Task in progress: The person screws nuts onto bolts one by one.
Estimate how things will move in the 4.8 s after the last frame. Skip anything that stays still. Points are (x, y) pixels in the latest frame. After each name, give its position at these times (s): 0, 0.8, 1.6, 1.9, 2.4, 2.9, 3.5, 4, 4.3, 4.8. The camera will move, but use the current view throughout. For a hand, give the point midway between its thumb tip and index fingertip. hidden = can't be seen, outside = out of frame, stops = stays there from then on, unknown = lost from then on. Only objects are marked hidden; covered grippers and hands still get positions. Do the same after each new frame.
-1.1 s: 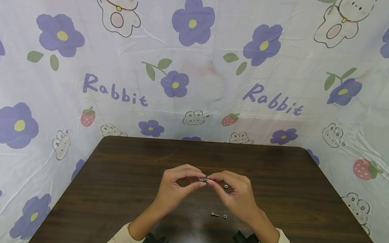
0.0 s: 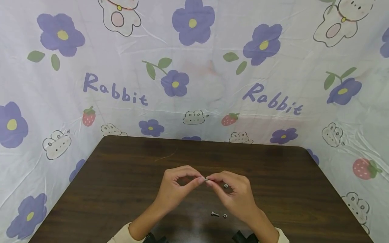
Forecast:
silver bolt: (205, 179) (205, 179) (200, 181) (197, 190) (190, 203) (187, 206) (185, 209) (186, 209) hidden hidden
silver hex nut: (203, 179) (203, 179) (199, 181) (196, 190) (189, 203) (185, 206) hidden hidden hidden hidden
left hand: (206, 174) (206, 171) (202, 175) (200, 183) (192, 196) (191, 198) (189, 202) (189, 202) (190, 203) (195, 200)
right hand: (209, 176) (209, 175) (204, 177) (202, 185) (195, 197) (194, 199) (191, 202) (191, 203) (191, 203) (200, 195)

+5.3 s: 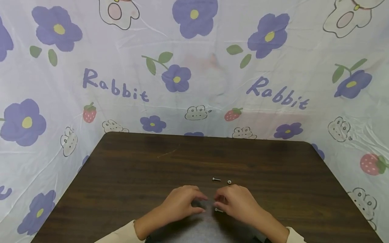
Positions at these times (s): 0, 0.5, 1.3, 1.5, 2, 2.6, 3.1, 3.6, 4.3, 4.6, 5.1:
silver bolt: (219, 210) (219, 210) (219, 210) (219, 210) (217, 210) (213, 201) (208, 190) (204, 179) (203, 168) stops
silver hex nut: (229, 212) (229, 212) (229, 212) (229, 212) (229, 211) (228, 211) (226, 206) (225, 182) (213, 169) (210, 169) (209, 169)
left hand: (208, 198) (217, 199) (218, 204) (218, 204) (218, 202) (214, 193) (209, 184) (205, 173) (203, 163) stops
right hand: (216, 196) (227, 200) (230, 205) (229, 204) (229, 205) (228, 206) (226, 200) (225, 179) (214, 165) (212, 165) (211, 165)

